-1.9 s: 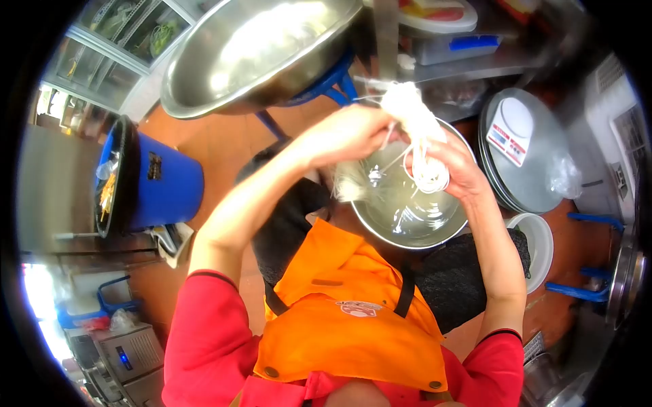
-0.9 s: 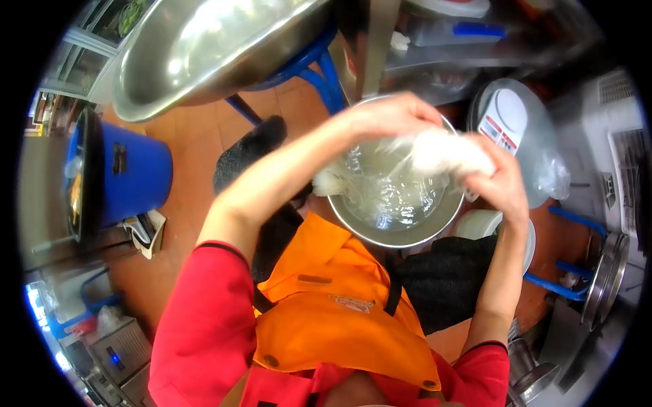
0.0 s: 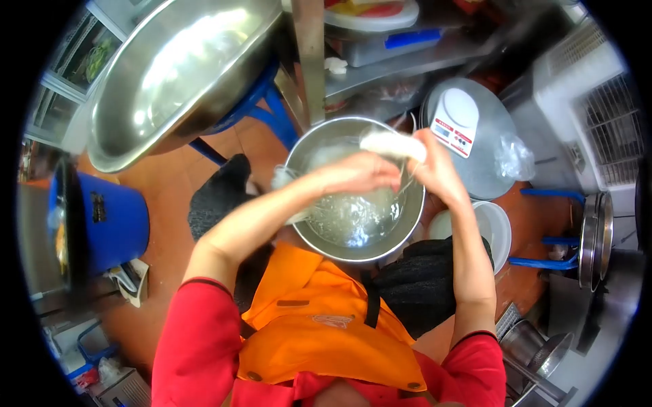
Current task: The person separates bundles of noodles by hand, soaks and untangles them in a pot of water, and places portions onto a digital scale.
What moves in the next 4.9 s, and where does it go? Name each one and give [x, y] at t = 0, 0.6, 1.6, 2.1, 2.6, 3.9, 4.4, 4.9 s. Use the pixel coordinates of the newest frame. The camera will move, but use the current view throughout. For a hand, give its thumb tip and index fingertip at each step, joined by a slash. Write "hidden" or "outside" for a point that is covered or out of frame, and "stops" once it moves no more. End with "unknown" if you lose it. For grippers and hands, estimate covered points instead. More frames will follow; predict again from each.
white noodle bundle: [393, 147] [372, 187] [365, 159] [449, 109] [460, 100] [462, 98] [399, 133] [369, 221]
left hand: [397, 186]/[395, 186] [374, 153]/[377, 156] [374, 170]/[380, 161] [360, 166]/[370, 167] [351, 157]/[358, 159] [357, 157]/[364, 159] [400, 193]/[401, 137] [368, 181]/[363, 182]
right hand: [412, 161]/[414, 141] [398, 189]/[392, 168] [375, 185]/[382, 152] [453, 122]/[458, 108] [463, 115]/[470, 99] [464, 113]/[472, 102] [406, 148]/[397, 135] [388, 233]/[378, 202]

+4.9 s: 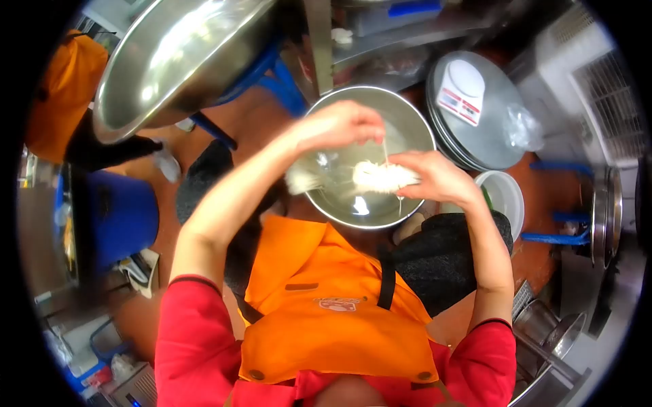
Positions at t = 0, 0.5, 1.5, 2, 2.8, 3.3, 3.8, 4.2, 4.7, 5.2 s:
white noodle bundle: [384, 177] [410, 137] [506, 221] [473, 216] hidden hidden hidden hidden hidden hidden
white noodle bundle: [303, 179] [303, 179] [303, 179] [303, 179] [303, 179] [313, 167] [288, 162] [294, 157] [352, 131] [359, 131]
left hand: [380, 135]/[376, 138] [399, 127]/[409, 125] [361, 156]/[360, 156] [336, 164]/[335, 164] [276, 156]/[275, 143] [280, 168]/[307, 166] [251, 161]/[279, 151] [254, 146]/[281, 144] [346, 151]/[353, 130] [359, 143]/[361, 130]
right hand: [404, 190]/[392, 158] [431, 164]/[416, 125] [501, 234]/[511, 224] [476, 222]/[479, 213] [482, 217]/[480, 218] [493, 153]/[490, 144] [281, 168]/[272, 168] [303, 162]/[294, 149] [353, 138]/[349, 131] [363, 137]/[359, 134]

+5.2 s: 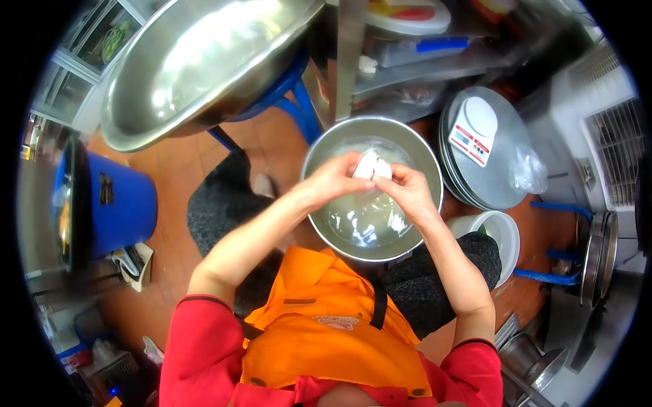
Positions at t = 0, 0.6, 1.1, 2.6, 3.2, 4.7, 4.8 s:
white noodle bundle: [372, 167] [374, 192] [395, 187] [445, 188] [498, 142] [429, 41] [429, 25]
small bunch of white noodle strands: hidden hidden [364, 178] [296, 195] [314, 202] stops
left hand: [373, 184]/[376, 169] [280, 144]/[287, 140] [377, 193]/[386, 182] [281, 193]/[281, 192] [290, 200]/[282, 176] [457, 13]/[444, 31] outside/[441, 8]
right hand: [377, 178]/[373, 173] [464, 173]/[458, 178] [402, 190]/[390, 177] [509, 174]/[500, 172] [592, 114]/[581, 122] [442, 170]/[435, 172] [444, 167]/[440, 171]

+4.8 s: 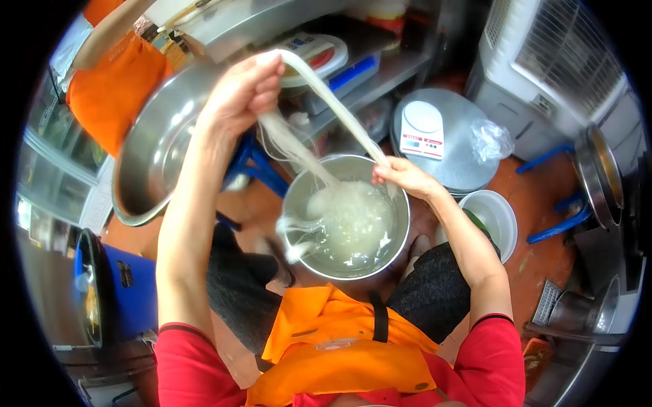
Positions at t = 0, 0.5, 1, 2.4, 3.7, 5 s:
white noodle bundle: [306, 73] [315, 82] [363, 171] [361, 153] [351, 177] [330, 175]
left hand: [276, 53]/[280, 70] [232, 69]/[240, 80] [341, 210]/[340, 201] [357, 193]/[364, 185] [315, 178]/[331, 162] [323, 168]/[325, 146]
right hand: [375, 170]/[376, 176] [430, 118]/[428, 135] [399, 112]/[388, 117] [377, 120]/[342, 132] [361, 181]/[346, 187] [320, 183]/[328, 162]

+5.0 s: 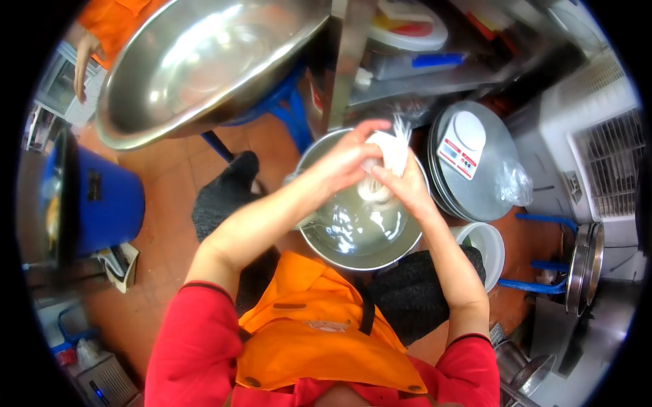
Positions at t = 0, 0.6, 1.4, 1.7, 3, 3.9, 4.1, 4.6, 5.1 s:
white noodle bundle: [386, 163] [380, 166] [405, 162] [383, 178] [377, 175] [373, 174] [376, 180] [382, 177] [374, 180]
left hand: [384, 153]/[392, 126] [377, 153]/[383, 123] [387, 178]/[395, 160] [367, 182]/[371, 168] [368, 192]/[378, 164] [366, 178]/[369, 167] [377, 191]/[382, 178] [375, 205]/[384, 187] [383, 199]/[381, 192]
right hand: [375, 169]/[386, 144] [378, 167]/[375, 146] [417, 153]/[414, 139] [406, 162]/[397, 157] [380, 180]/[387, 157] [412, 170]/[400, 167] [397, 181]/[390, 171] [386, 175]/[395, 148] [384, 169]/[395, 144]

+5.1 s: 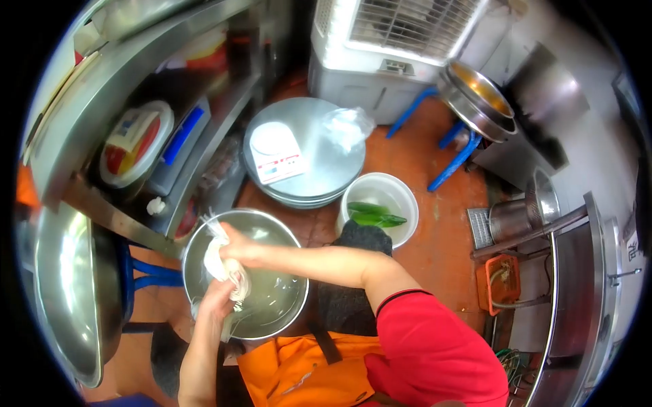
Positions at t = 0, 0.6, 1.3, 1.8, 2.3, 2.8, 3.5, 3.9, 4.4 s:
white noodle bundle: [224, 265] [214, 274] [206, 275] [214, 258] [220, 231] [209, 257] [198, 246] [202, 250] [222, 221]
left hand: [239, 271]/[240, 264] [231, 288]/[234, 272] [215, 281]/[220, 273] [238, 268]/[239, 263] [208, 265]/[202, 244] [210, 262]/[208, 238] [210, 245]/[207, 232] [209, 247]/[205, 235] [212, 267]/[198, 249]
right hand: [220, 252]/[213, 225] [210, 256]/[200, 249] [227, 226]/[219, 247] [204, 281]/[204, 236] [208, 236]/[201, 218] [203, 270]/[187, 220] [216, 261]/[199, 215] [219, 263]/[202, 231] [221, 236]/[216, 231]

